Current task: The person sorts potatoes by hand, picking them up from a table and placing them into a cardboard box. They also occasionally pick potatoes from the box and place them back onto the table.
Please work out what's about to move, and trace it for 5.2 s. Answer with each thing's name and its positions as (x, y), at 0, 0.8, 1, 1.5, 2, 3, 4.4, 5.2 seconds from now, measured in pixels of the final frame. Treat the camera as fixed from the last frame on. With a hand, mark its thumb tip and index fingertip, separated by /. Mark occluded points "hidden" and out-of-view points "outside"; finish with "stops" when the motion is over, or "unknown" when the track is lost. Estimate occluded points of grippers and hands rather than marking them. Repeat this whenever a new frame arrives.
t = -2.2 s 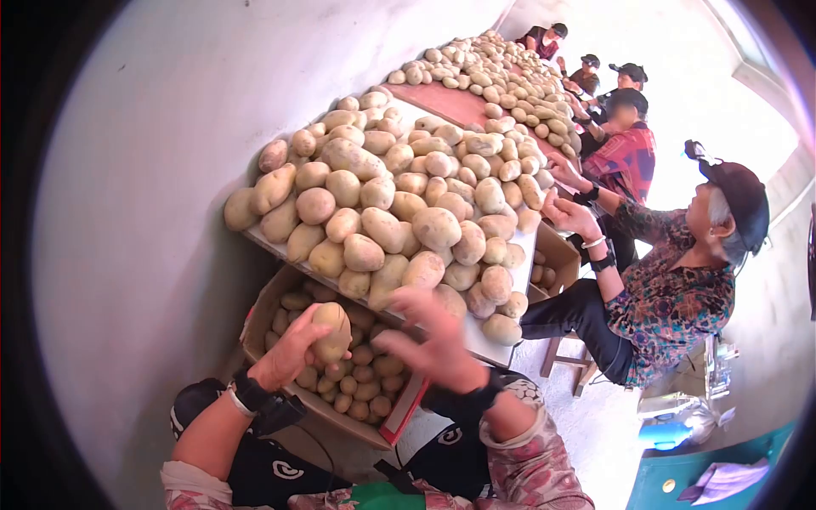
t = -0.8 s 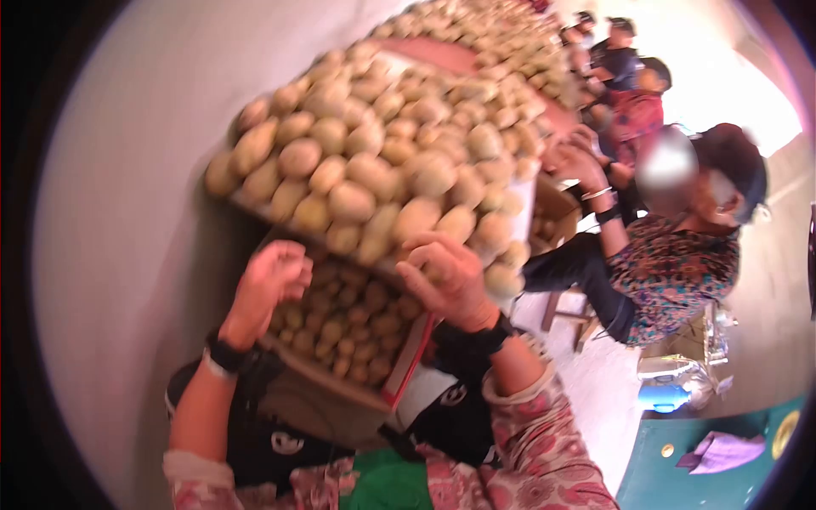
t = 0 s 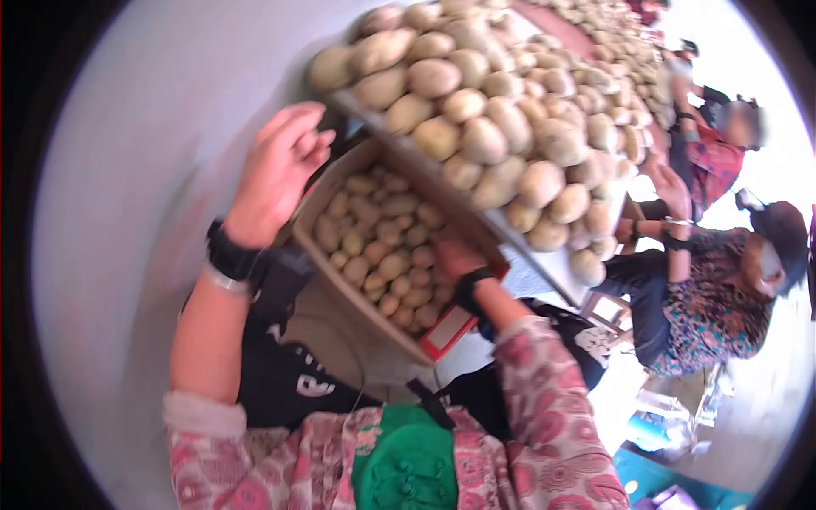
large oval potato: hidden hidden hidden (510, 197) (548, 141) (549, 149) (535, 152) (520, 161)
round tan potato: hidden hidden hidden (493, 261) (501, 170) (614, 170) (588, 184) (588, 184)
left hand: (310, 114)/(319, 109) (330, 118)/(334, 114) (331, 120)/(335, 115) (331, 121)/(335, 120) (362, 129)/(365, 127) (383, 140)/(385, 138) (396, 167)/(399, 162) (404, 185)/(405, 178)
right hand: (440, 257)/(437, 245) (416, 256)/(434, 242) (406, 279)/(423, 267) (517, 303)/(499, 236) (503, 189)/(535, 160) (608, 178)/(631, 159) (532, 159)/(557, 134) (499, 183)/(546, 134)

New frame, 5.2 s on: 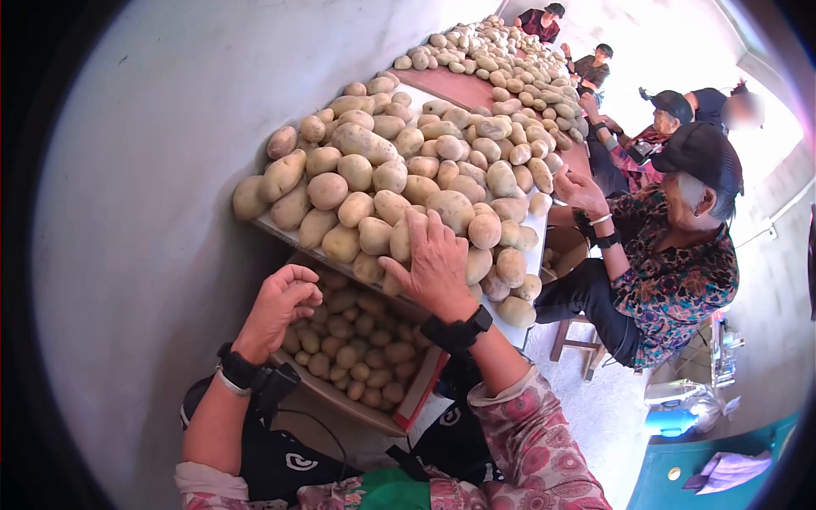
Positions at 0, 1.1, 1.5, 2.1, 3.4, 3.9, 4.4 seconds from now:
pair of tan potatoes: hidden hidden hidden hidden hidden (423, 342) (467, 178)
left hand: (311, 286)/(313, 279) (311, 290)/(312, 281) (298, 292)/(298, 279) (289, 290)/(290, 279) (288, 274)/(290, 268) (283, 276)/(285, 270) (271, 273)/(272, 266)
right hand: (390, 262)/(414, 210) (397, 297)/(413, 266) (349, 414)/(342, 400) (332, 389)/(329, 383) (345, 391)/(344, 387) (428, 350)/(414, 313) (465, 156)/(468, 158)

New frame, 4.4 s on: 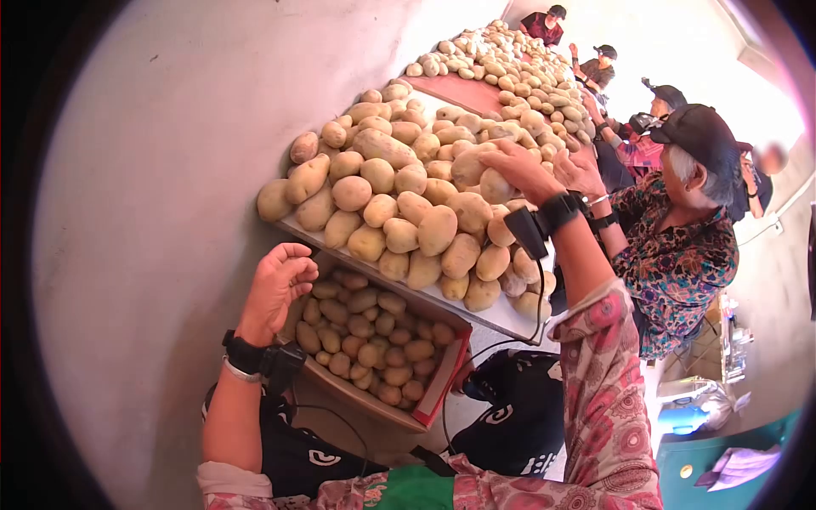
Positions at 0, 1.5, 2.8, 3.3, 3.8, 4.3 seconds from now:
long pale potato: hidden hidden hidden (368, 332) (356, 362) (507, 192)
left hand: (304, 257)/(304, 252) (270, 230)/(274, 224) (274, 239)/(277, 234) (308, 249)/(310, 242) (314, 258)/(315, 252) (303, 250)/(304, 243)
right hand: (483, 152)/(484, 155) (418, 289)/(407, 280) (367, 312)/(379, 290) (368, 348)/(377, 340) (365, 367)/(373, 359) (525, 217)/(514, 213)

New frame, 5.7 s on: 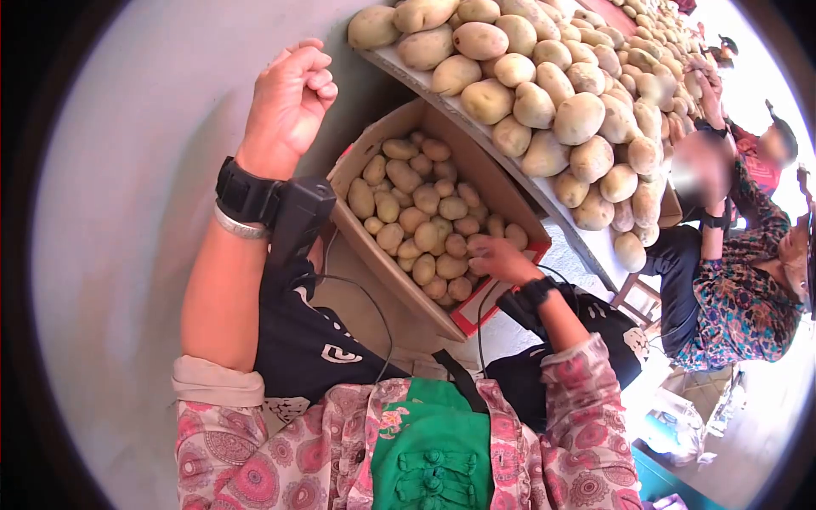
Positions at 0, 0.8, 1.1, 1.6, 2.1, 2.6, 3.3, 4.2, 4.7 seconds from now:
yellowish potato: hidden hidden hidden hidden (425, 215) outside (557, 106) (529, 50) (529, 50)
small pale potato: hidden hidden hidden hidden (452, 179) outside hidden hidden hidden
left hand: (325, 51)/(320, 44) (307, 55)/(303, 49) (315, 56)/(309, 50) (361, 57)/(354, 50) (318, 46)/(311, 41) (263, 54)/(260, 53) (318, 50)/(311, 45) (360, 60)/(355, 54) (340, 58)/(335, 52)
right hand: (471, 263)/(469, 248) (422, 199)/(439, 182) (422, 207)/(439, 183) (415, 231)/(430, 217) (480, 159)/(425, 176) outside (584, 127)/(567, 70) (434, 214)/(429, 182) (456, 237)/(461, 232)

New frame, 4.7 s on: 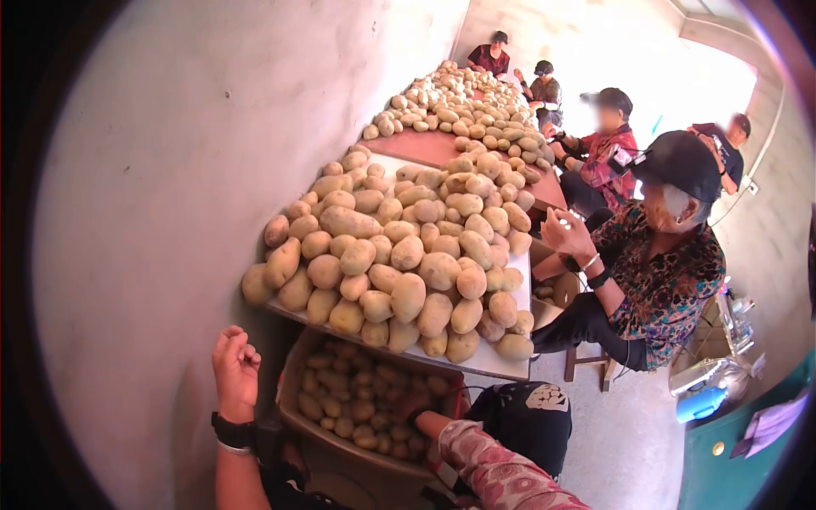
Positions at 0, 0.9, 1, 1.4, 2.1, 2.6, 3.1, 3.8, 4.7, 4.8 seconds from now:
pinkish potato: hidden hidden hidden hidden (368, 294) (422, 219) (341, 269) (258, 256) hidden hidden
left hand: (241, 335)/(236, 331) (254, 332)/(250, 329) (253, 331)/(248, 327) (249, 333)/(244, 330) (233, 338)/(228, 334) (236, 334)/(231, 331) (220, 343)/(216, 340) (216, 344)/(213, 342) (218, 341)/(217, 336) (216, 340)/(214, 336)
right hand: (393, 407)/(397, 401) (368, 414)/(373, 405) (373, 424)/(378, 414) (367, 435)/(367, 424) (364, 319)/(363, 284) (404, 227)/(404, 217) (327, 261)/(324, 264) (252, 261)/(255, 261) (360, 409)/(359, 395) (343, 406)/(343, 390)

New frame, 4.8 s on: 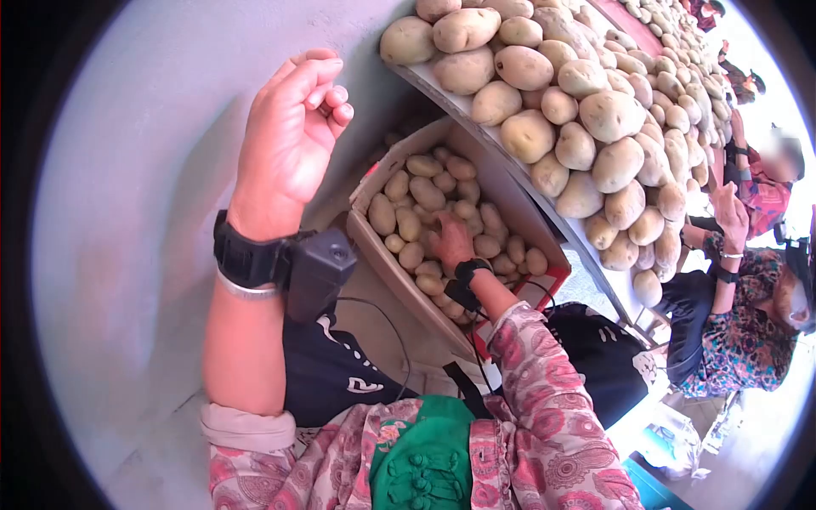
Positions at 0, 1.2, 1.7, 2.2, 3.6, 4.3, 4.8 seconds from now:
oblong yellow potato: hidden (461, 258) (745, 284) (708, 242) (704, 265) (704, 265) hidden
round pale potato: hidden hidden hidden hidden hidden (439, 178) outside
left hand: (332, 58)/(331, 53) (365, 75)/(363, 67) (399, 85)/(396, 78) (418, 85)/(415, 79) (332, 76)/(332, 70) (293, 87)/(291, 83) (302, 81)/(298, 78)
right hand: (431, 234)/(440, 215) (464, 275)/(461, 244) (737, 267)/(738, 244) (698, 230)/(701, 217) (432, 283)/(424, 275) (440, 188)/(442, 143) outside

